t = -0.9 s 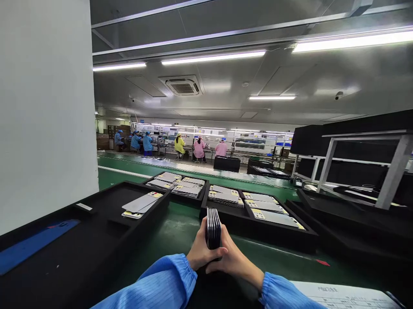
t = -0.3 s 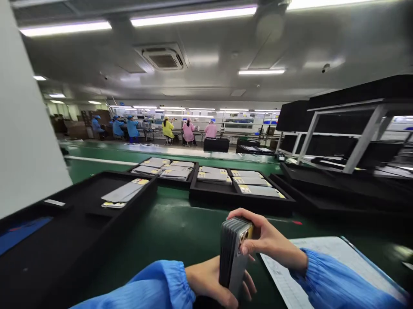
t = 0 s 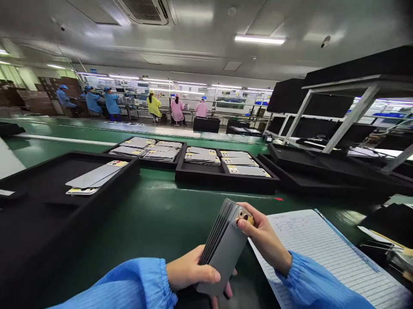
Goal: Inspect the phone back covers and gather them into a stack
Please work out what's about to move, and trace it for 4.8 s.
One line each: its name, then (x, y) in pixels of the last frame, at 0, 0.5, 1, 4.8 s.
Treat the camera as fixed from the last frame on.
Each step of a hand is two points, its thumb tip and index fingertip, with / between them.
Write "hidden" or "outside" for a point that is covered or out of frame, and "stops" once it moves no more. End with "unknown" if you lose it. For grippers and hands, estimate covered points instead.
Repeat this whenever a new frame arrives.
left hand: (225, 283)/(236, 272) (229, 296)/(237, 284) (224, 285)/(237, 282) unknown

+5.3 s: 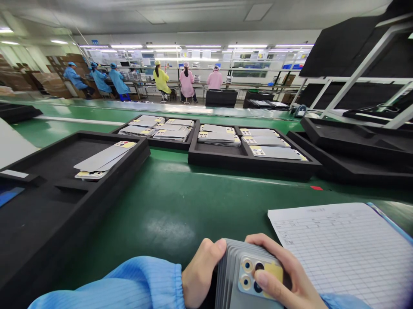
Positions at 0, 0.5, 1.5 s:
stack of gray phone back covers: (248, 290) (247, 291) (255, 279)
right hand: (255, 269)/(246, 245) (254, 268)/(246, 244) (268, 254)/(261, 234)

